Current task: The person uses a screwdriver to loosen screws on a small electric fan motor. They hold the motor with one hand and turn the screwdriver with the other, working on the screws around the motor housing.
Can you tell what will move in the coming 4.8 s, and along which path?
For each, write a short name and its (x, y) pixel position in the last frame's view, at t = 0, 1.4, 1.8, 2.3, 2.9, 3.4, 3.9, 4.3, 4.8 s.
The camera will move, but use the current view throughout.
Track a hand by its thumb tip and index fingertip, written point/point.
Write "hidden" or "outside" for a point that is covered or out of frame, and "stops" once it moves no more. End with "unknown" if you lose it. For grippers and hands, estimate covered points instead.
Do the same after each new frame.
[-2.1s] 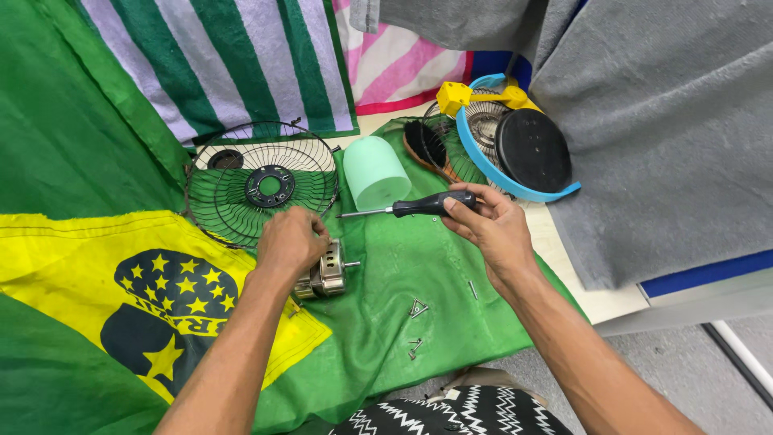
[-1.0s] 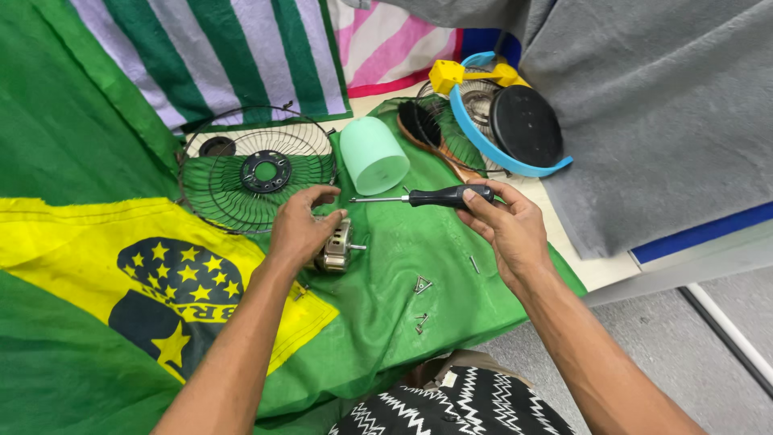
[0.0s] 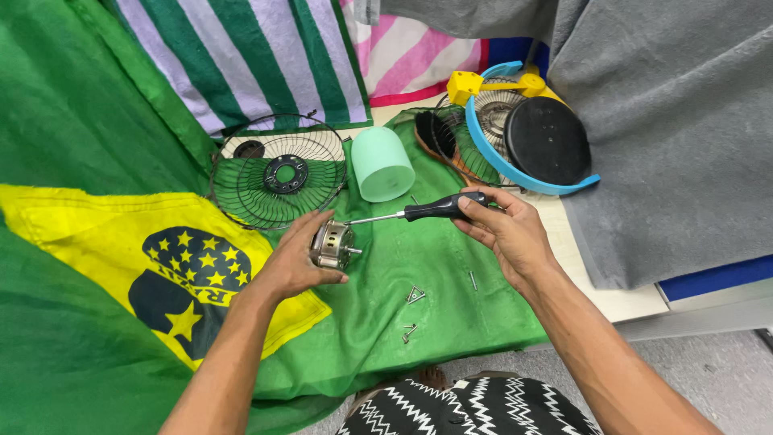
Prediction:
black-handled screwdriver: (423, 211) (403, 222) (408, 225) (405, 238) (399, 233) stops
metal fan motor: (332, 245) (308, 245) (318, 241) (316, 252) stops
left hand: (343, 282)/(331, 209) (338, 248)/(306, 217) (343, 245)/(318, 212) (341, 253)/(314, 226) stops
right hand: (466, 203)/(464, 193) (444, 220)/(443, 211) (454, 225)/(447, 225) (446, 239)/(442, 235) (436, 240)/(432, 227) (441, 222)/(434, 231) (439, 213)/(430, 234) (430, 210)/(440, 238) (423, 218)/(431, 233)

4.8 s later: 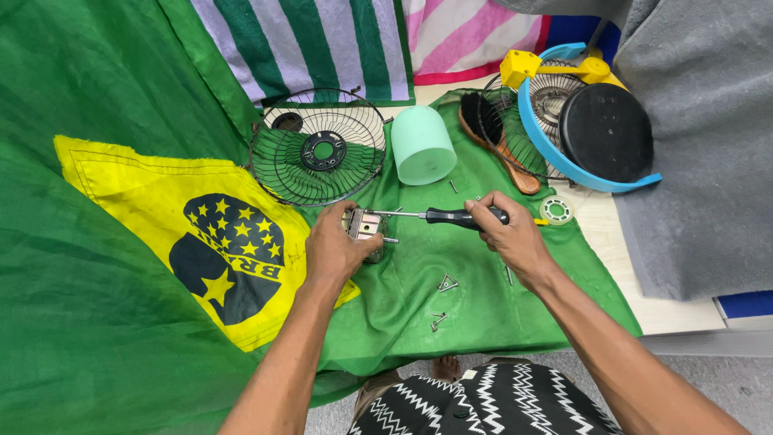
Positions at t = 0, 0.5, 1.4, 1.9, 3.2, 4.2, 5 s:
right hand: (469, 206)/(475, 221) (501, 185)/(487, 222) (491, 211)/(484, 206) (490, 225)/(483, 208) (486, 206)/(482, 188) (498, 199)/(497, 189) (502, 189)/(498, 186)

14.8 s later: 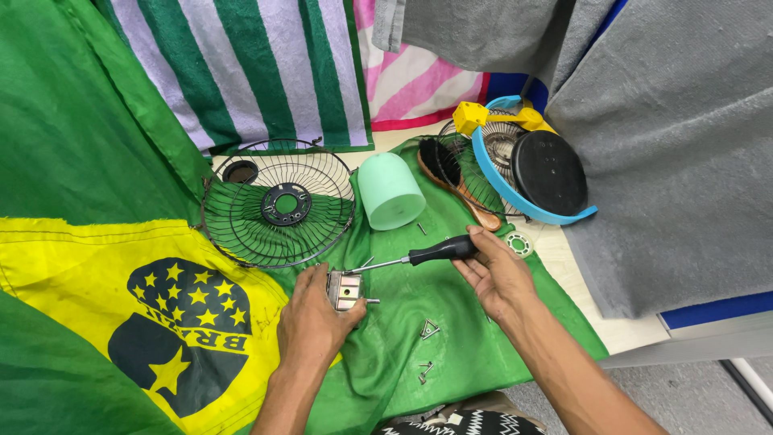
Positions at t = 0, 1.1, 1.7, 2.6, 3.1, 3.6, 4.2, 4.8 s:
black-handled screwdriver: (415, 257) (414, 257) (416, 260) (415, 263) (415, 258) (418, 260) (432, 254) (436, 242)
right hand: (479, 237)/(472, 229) (474, 240)/(468, 233) (476, 242)/(467, 238) (478, 248)/(468, 246) (476, 246)/(466, 238) (474, 248)/(468, 240) (488, 247)/(486, 236) (493, 242)/(493, 231)

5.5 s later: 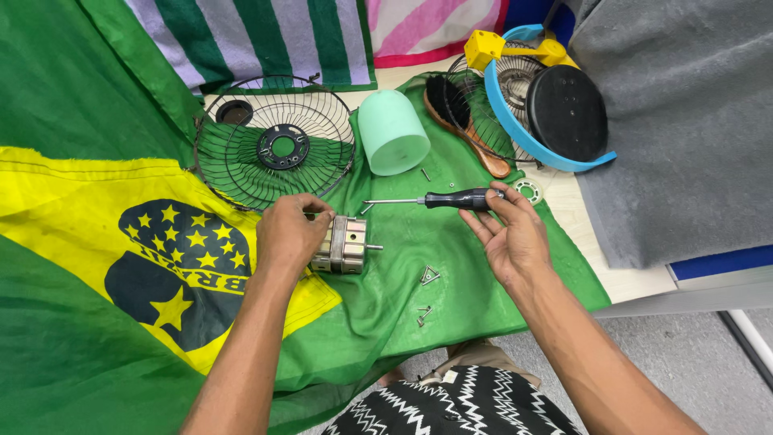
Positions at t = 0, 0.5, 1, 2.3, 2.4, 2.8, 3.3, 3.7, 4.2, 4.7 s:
black-handled screwdriver: (435, 201) (446, 195) (452, 191) (447, 183) (446, 180) (439, 188) (432, 190) (425, 195) (419, 198) (420, 203)
metal fan motor: (341, 244) (341, 244) (341, 244) (340, 231) (339, 228) (338, 226) (353, 226) (351, 224) (343, 226) (343, 230)
left hand: (328, 213)/(325, 211) (348, 209)/(340, 199) (365, 195)/(359, 175) (344, 233)/(327, 204) (346, 226)/(328, 205) (339, 215)/(327, 203) (355, 225)/(326, 199) (360, 233)/(335, 198) (354, 235)/(326, 200) (357, 237)/(327, 205)
right hand: (492, 198)/(493, 184) (504, 196)/(505, 183) (517, 195)/(513, 184) (514, 178)/(508, 172) (512, 172)/(507, 168) (500, 170)/(495, 163) (491, 175)/(485, 168) (481, 183)/(475, 182) (475, 184)/(466, 193) (474, 191)/(465, 199)

